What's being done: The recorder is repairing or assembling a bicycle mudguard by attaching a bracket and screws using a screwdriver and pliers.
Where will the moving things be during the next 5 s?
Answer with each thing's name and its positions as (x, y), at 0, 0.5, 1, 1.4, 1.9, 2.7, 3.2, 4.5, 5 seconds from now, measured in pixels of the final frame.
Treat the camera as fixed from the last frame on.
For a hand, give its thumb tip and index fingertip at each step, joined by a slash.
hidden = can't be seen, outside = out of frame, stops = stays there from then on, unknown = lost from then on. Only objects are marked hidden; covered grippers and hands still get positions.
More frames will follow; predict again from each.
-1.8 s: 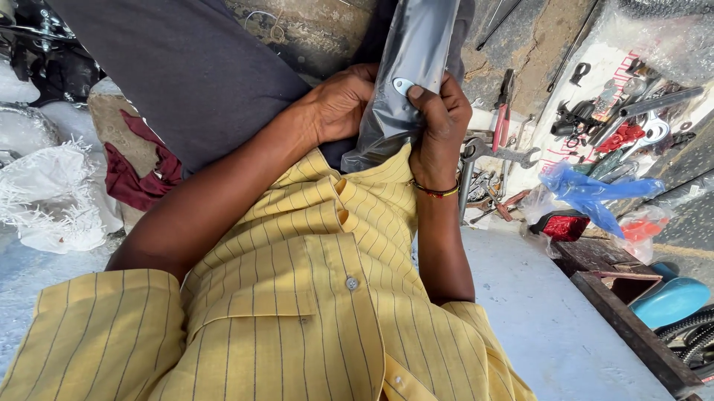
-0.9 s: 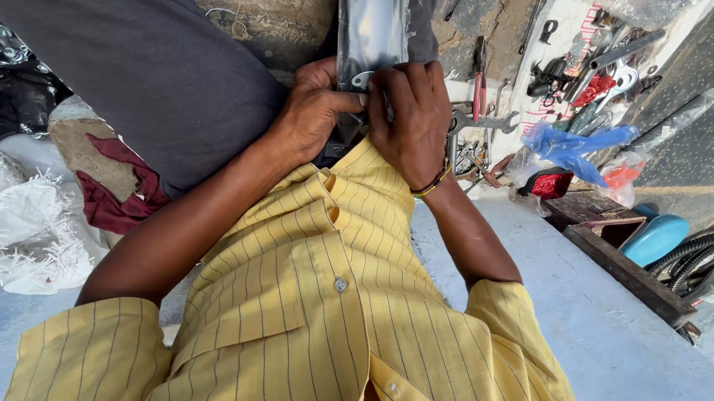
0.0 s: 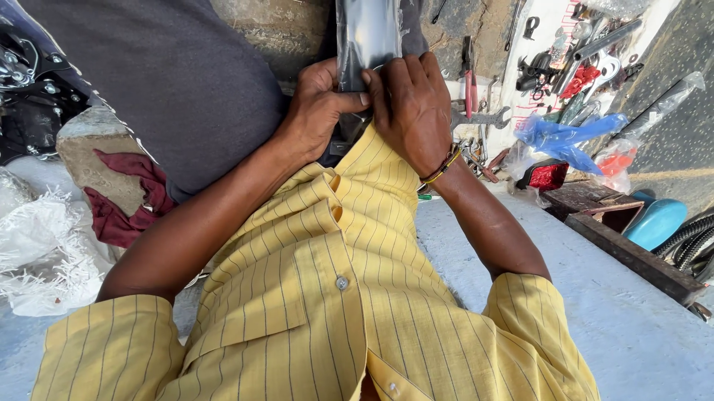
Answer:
black mudguard in clear plastic wrap: (368, 45) (370, 61) (371, 46) (366, 57) (367, 57) (366, 57) (364, 51) outside outside
small oval metal bracket: (376, 66) (377, 71) (374, 57) (372, 79) (371, 85) (374, 81) (372, 79) (375, 58) outside
U-shaped black wire mudguard stay: (438, 11) (438, 11) (438, 11) (438, 11) (438, 11) (438, 11) (438, 11) outside outside
thin metal poking tool: hidden hidden hidden (472, 63) (389, 107) (384, 99) (473, 73) hidden hidden
left hand: (369, 99)/(373, 81) (365, 93)/(375, 64) (372, 79)/(375, 52) (366, 111)/(371, 80) (364, 116)/(371, 86) (367, 115)/(374, 87) (364, 110)/(372, 78) (374, 77)/(371, 51) outside
right hand: (371, 76)/(388, 80) (470, 48)/(459, 42) (415, 78)/(419, 77) (486, 38)/(522, 16) (416, 116)/(418, 113) (402, 107)/(403, 102) (480, 81)/(483, 72) outside outside

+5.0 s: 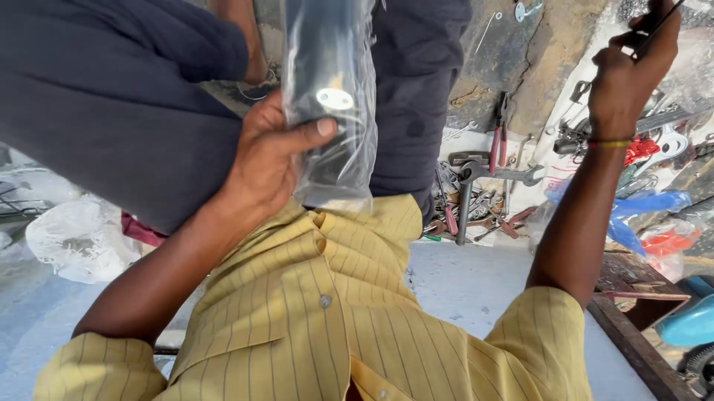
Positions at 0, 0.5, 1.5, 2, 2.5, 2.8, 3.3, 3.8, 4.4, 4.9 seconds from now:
black mudguard in clear plastic wrap: (329, 78) (255, 110) (298, 114) (286, 110) (297, 106) (295, 100) (296, 105) (307, 102) (303, 106) (253, 103)
small oval metal bracket: (335, 99) (242, 70) (290, 128) (281, 121) (296, 112) (290, 103) (292, 119) (306, 117) (300, 123) (264, 80)
U-shaped black wire mudguard stay: (660, 22) (458, 22) (347, 98) (352, 92) (359, 86) (353, 96) (349, 86) (355, 92) (356, 82) (386, 98)
left hand: (333, 132)/(333, 96) (250, 94)/(256, 77) (303, 175)/(292, 143) (296, 168)/(290, 131) (299, 154)/(287, 123) (296, 145)/(293, 123) (290, 155)/(289, 138) (300, 157)/(300, 135) (298, 163)/(297, 134) (246, 144)/(218, 74)
right hand: (610, 53)/(641, 6) (482, 34)/(489, 41) (352, 88)/(346, 72) unknown

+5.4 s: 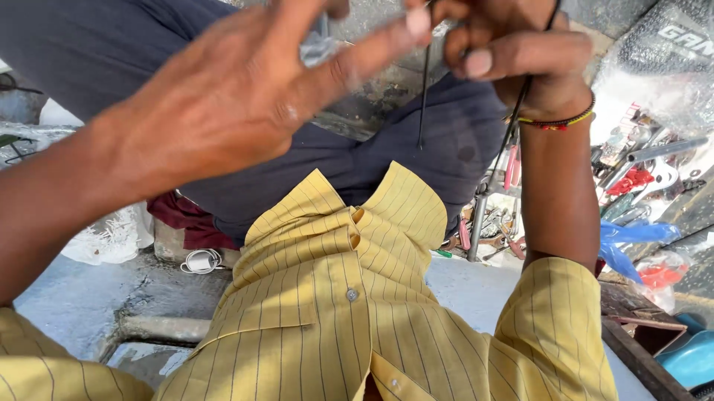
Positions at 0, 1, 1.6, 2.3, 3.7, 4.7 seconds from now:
black mudguard in clear plastic wrap: (318, 45) (334, 132) (346, 144) (352, 144) (348, 159) (340, 122)
U-shaped black wire mudguard stay: (519, 100) (508, 35) (382, 147) (392, 146) (386, 143) (374, 131)
left hand: (299, 67)/(397, 15) (325, 191)/(337, 194) (324, 197)/(331, 189) (325, 196)/(367, 141) (331, 194)/(352, 174) (342, 190)/(349, 165)
right hand: (462, 77)/(421, 10) (511, 119)/(492, 33) (383, 73)/(339, 70) (383, 84)/(343, 76) (406, 62)/(330, 76) unknown

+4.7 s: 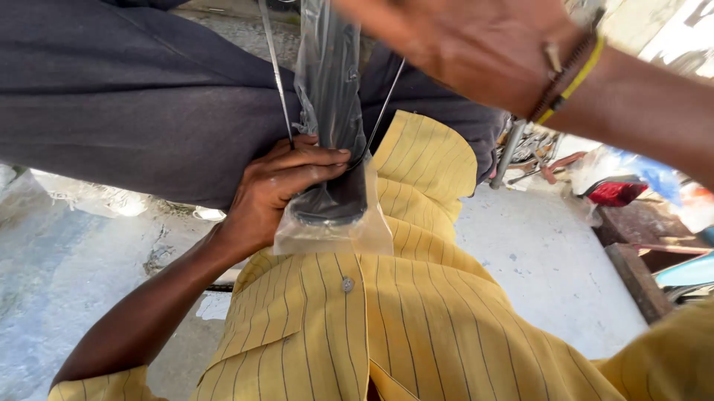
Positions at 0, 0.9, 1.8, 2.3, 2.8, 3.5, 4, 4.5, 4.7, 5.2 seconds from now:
black mudguard in clear plastic wrap: (332, 111) (346, 137) (351, 134) (390, 31) (368, 9) outside outside outside outside (394, 23)
small oval metal bracket: hidden hidden hidden (389, 60) outside hidden hidden outside outside outside
U-shaped black wire mudguard stay: (379, 120) (390, 123) (401, 110) hidden hidden hidden hidden hidden hidden hidden
left hand: (339, 200)/(347, 170) (349, 214)/(355, 178) (355, 201)/(357, 168) outside outside outside outside outside outside outside

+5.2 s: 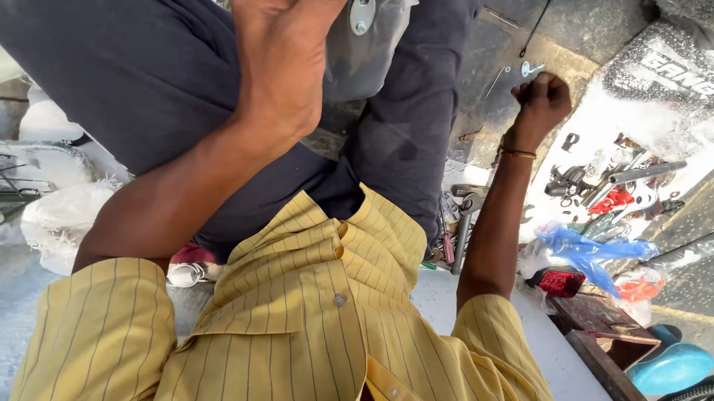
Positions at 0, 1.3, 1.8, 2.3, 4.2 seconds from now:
black mudguard in clear plastic wrap: (363, 47) (392, 68) (348, 58) (310, 49) (290, 108)
red-handled screwdriver: (448, 245) (448, 245) (448, 245) (448, 245) (382, 185)
left hand: outside/(344, 2) (423, 62)/(418, 66) unknown
right hand: (539, 76)/(534, 78) (415, 49)/(427, 60) (523, 155)/(525, 159) (418, 197)/(427, 200) (350, 208)/(361, 202)

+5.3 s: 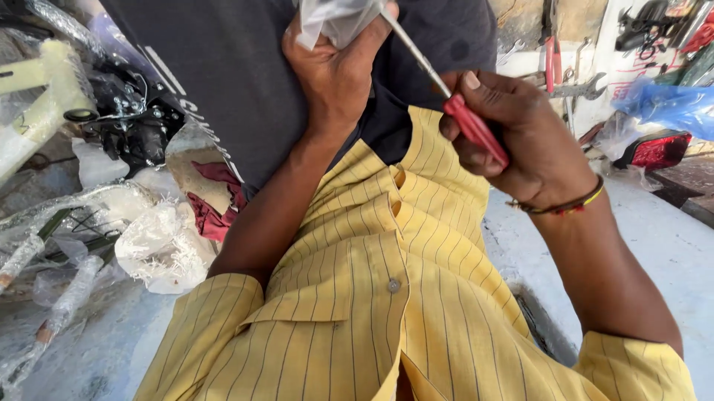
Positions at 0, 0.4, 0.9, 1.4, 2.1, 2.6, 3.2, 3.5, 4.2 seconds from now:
black mudguard in clear plastic wrap: (338, 18) outside (399, 24) (444, 46) (448, 61) outside (334, 3) (327, 11) (333, 7)
red-handled screwdriver: (452, 100) (521, 44) outside outside outside outside (421, 102) (415, 99) (421, 105)
left hand: (385, 12)/(377, 8) (396, 23)/(382, 9) (442, 79)/(421, 68) (439, 75)/(437, 37) (451, 84)/(440, 50) (417, 41)/(390, 32) (379, 14)/(362, 4) (379, 18)/(366, 11) (377, 19)/(370, 21)
right hand: (471, 81)/(448, 106) (486, 21)/(471, 53) outside outside outside outside (417, 116)/(425, 85) (419, 111)/(414, 90) (427, 102)/(415, 97)

